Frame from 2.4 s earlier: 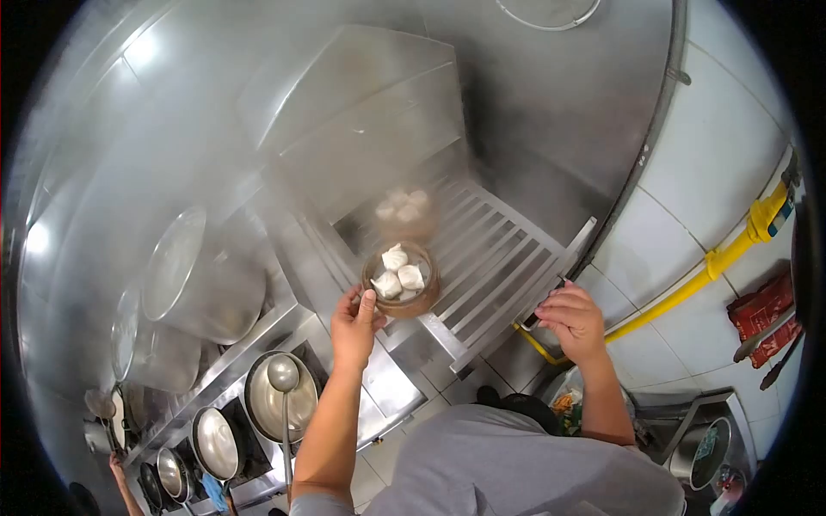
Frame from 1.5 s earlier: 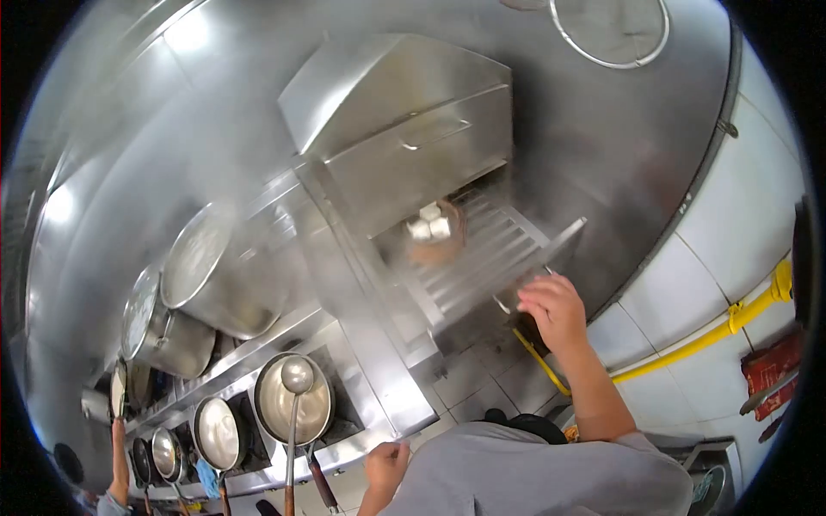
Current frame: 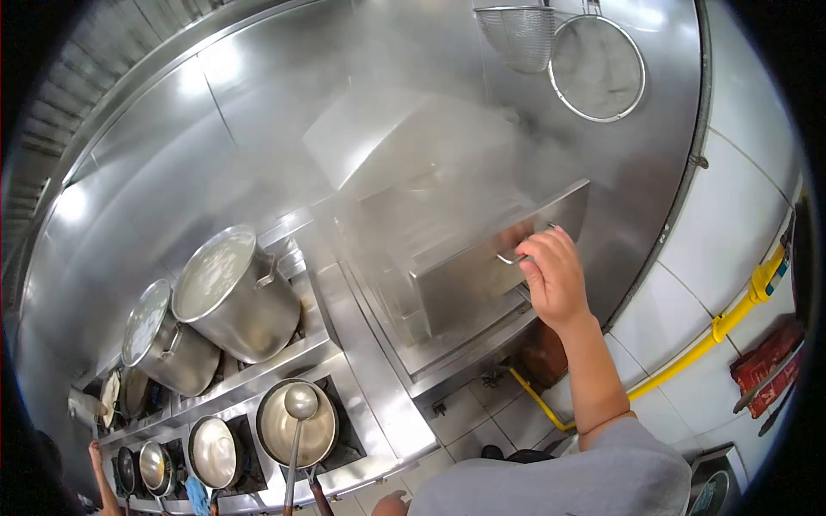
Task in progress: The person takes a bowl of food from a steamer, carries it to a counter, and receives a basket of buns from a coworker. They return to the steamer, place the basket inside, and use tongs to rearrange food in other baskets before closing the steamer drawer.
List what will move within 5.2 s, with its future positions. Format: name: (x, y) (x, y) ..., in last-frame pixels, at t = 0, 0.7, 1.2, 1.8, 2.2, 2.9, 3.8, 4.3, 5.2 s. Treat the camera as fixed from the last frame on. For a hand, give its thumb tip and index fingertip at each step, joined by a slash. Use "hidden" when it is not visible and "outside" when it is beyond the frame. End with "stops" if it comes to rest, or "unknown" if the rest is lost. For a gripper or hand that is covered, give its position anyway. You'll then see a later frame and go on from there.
steel steamer drawer: (484, 255) (480, 245) (526, 291) (520, 282) (521, 290) stops
steel bowl of meat and greens: hidden (473, 199) (473, 199) (473, 199) (473, 199) (473, 199) (474, 203) (411, 272) (325, 430)
steel tongs with black grips: (769, 390) (769, 390) (769, 390) (769, 390) hidden (440, 266) (398, 207) (261, 356) (251, 515)
left hand: (400, 499)/(403, 491) (408, 486)/(407, 480) (420, 479)/(415, 471) (430, 459)/(430, 450) (419, 460)/(423, 452) (317, 425)/(330, 258) (442, 173)/(449, 197) (186, 366)/(259, 373) outside
right hand: (520, 260)/(526, 248) (524, 252)/(527, 244) (601, 334)/(606, 328) (621, 342)/(633, 320) unknown

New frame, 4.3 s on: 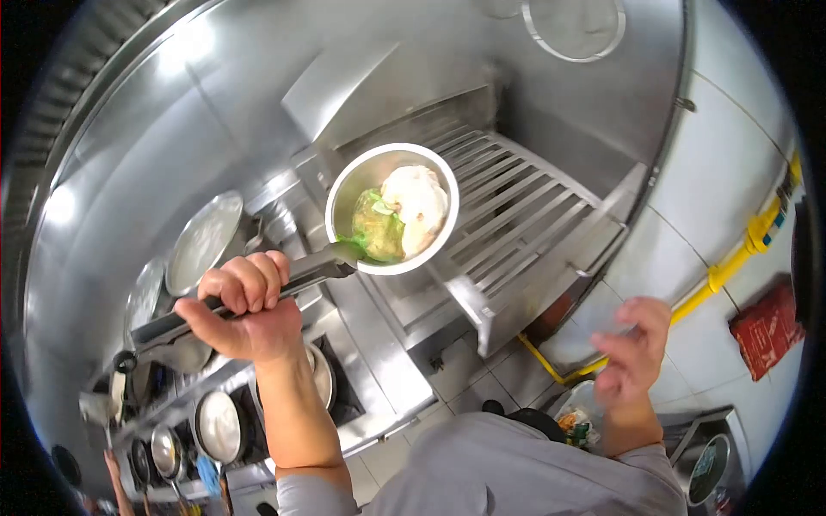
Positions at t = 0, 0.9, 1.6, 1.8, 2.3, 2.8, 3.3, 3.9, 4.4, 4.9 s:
steel steamer drawer: (523, 232) (523, 232) (523, 232) (523, 232) (513, 230) (442, 147) (400, 145) hidden hidden hidden
steel bowl of meat and greens: (392, 209) (293, 394) (327, 385) (332, 379) (318, 375) (306, 397) (261, 515) hidden hidden hidden
steel tongs with black grips: (245, 299) (232, 477) (264, 465) (269, 459) (267, 456) (287, 497) outside hidden hidden hidden
left hand: (168, 305)/(239, 309) (216, 503)/(248, 475) (248, 505)/(275, 472) (252, 496)/(279, 463) (251, 478)/(279, 458) outside/(294, 499) outside unknown
right hand: (591, 381)/(594, 333) (346, 424)/(323, 404) (360, 400)/(369, 356) (398, 438)/(386, 384) (548, 324)/(599, 250) (408, 191)/(428, 134) (402, 157)/(406, 129) outside outside outside

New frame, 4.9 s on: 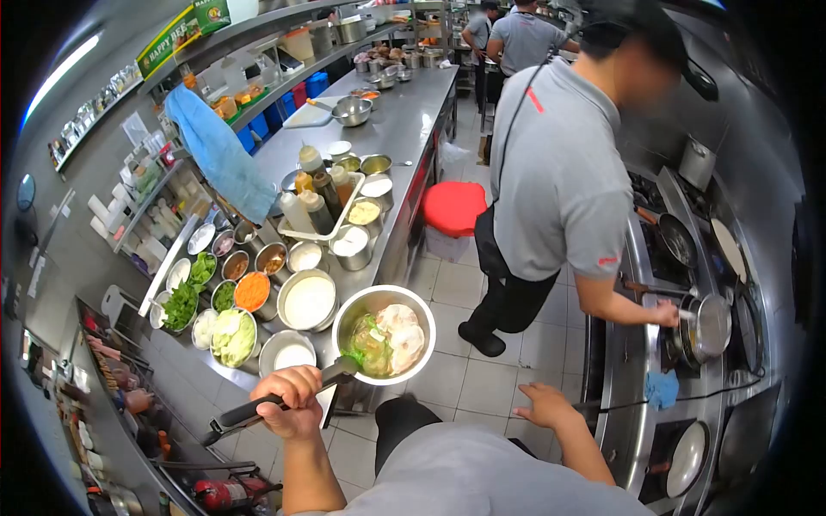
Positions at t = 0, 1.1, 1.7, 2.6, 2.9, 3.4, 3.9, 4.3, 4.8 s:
steel bowl of meat and greens: (383, 335) (427, 81) (428, 75) (434, 44) (434, 44) (434, 44) hidden hidden hidden
steel tongs with black grips: (281, 396) (377, 107) (398, 98) (414, 85) (411, 86) (445, 98) (476, 209) (525, 289) (537, 442)
left hand: (255, 413)/(293, 401) (376, 96)/(383, 112) (397, 90)/(400, 99) (419, 81)/(419, 83) (417, 82)/(417, 84) (454, 99)/(452, 100) (473, 209)/(473, 208) (520, 294)/(517, 285) (536, 438)/(535, 457)
right hand: (516, 409)/(525, 384) (512, 358)/(513, 369) (528, 239)/(529, 245) (543, 224)/(543, 230) (541, 229)/(540, 235) (529, 236)/(532, 244) (432, 389)/(424, 400) (427, 421)/(419, 432) (525, 455)/(541, 475)

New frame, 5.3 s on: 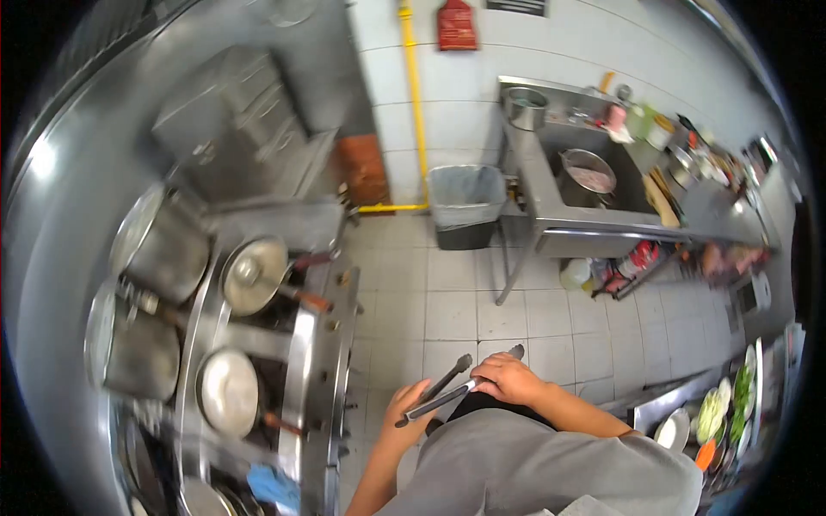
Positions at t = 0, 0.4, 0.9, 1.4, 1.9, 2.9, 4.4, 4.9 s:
steel tongs with black grips: (445, 391) (497, 242) (458, 151) (452, 48) (447, 5) hidden hidden hidden
left hand: (436, 404)/(428, 382) (448, 311)/(435, 300) (404, 289)/(400, 289) (378, 271)/(377, 275) (386, 243)/(385, 248) (460, 303)/(463, 312) (545, 320)/(545, 316) (529, 303)/(517, 298)
right hand: (476, 387)/(477, 374) (516, 252)/(520, 249) (474, 158)/(479, 163) (461, 55)/(455, 62) (455, 3)/(461, 6) (423, 205)/(408, 214) (431, 356)/(426, 367) (434, 350)/(431, 361)

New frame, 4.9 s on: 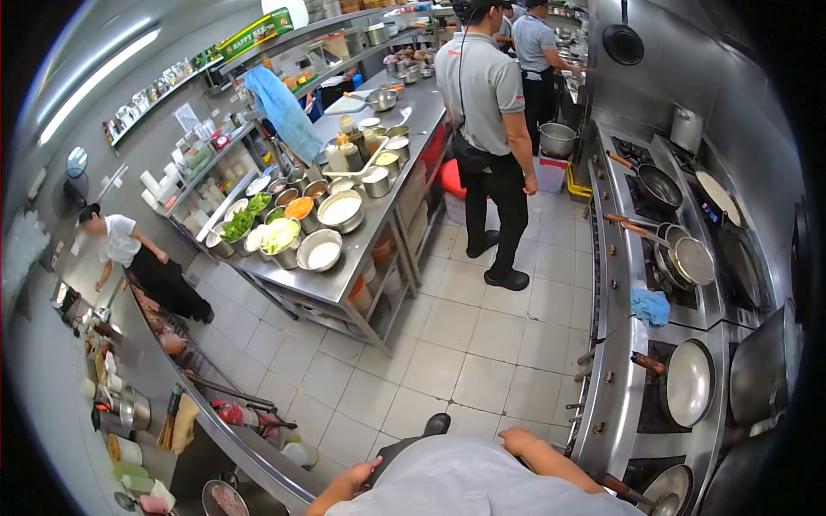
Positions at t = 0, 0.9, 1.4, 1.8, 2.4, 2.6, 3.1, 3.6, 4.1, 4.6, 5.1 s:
left hand: (379, 455)/(387, 466) (365, 437)/(372, 450) (320, 414)/(321, 422) (319, 394)/(321, 397) (332, 286)/(336, 292) (331, 283)/(335, 289) (316, 296)/(320, 292) stops
right hand: (498, 444)/(502, 435) (478, 425)/(487, 418) (425, 387)/(434, 376) (405, 353)/(413, 344) (401, 321)/(412, 317) (436, 350)/(447, 355) (343, 513)/outside (345, 515)/outside outside outside outside

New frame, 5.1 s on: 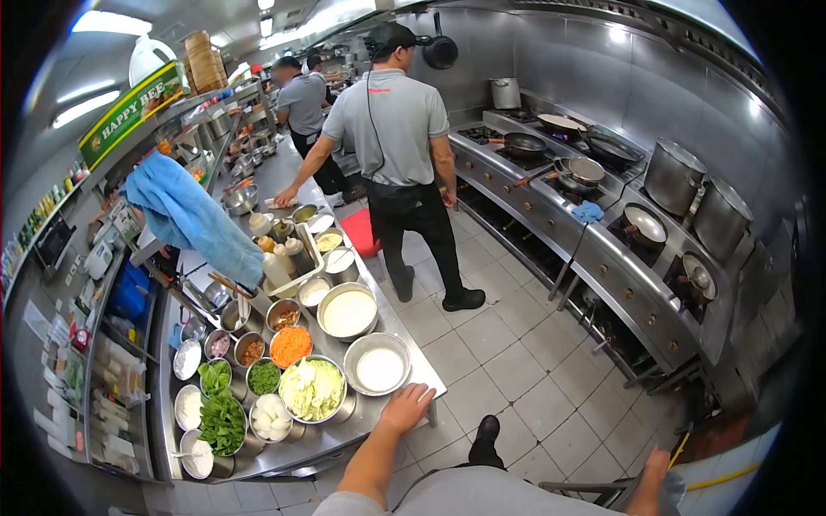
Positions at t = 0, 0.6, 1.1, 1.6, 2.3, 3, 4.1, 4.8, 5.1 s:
right hand: (656, 443)/(658, 455) (659, 442)/(661, 454) (662, 441)/(663, 454) (658, 446)/(659, 455) (660, 444)/(660, 454) (659, 436)/(663, 442) (665, 436)/(669, 437) (655, 442)/(656, 454) (657, 443)/(658, 453)

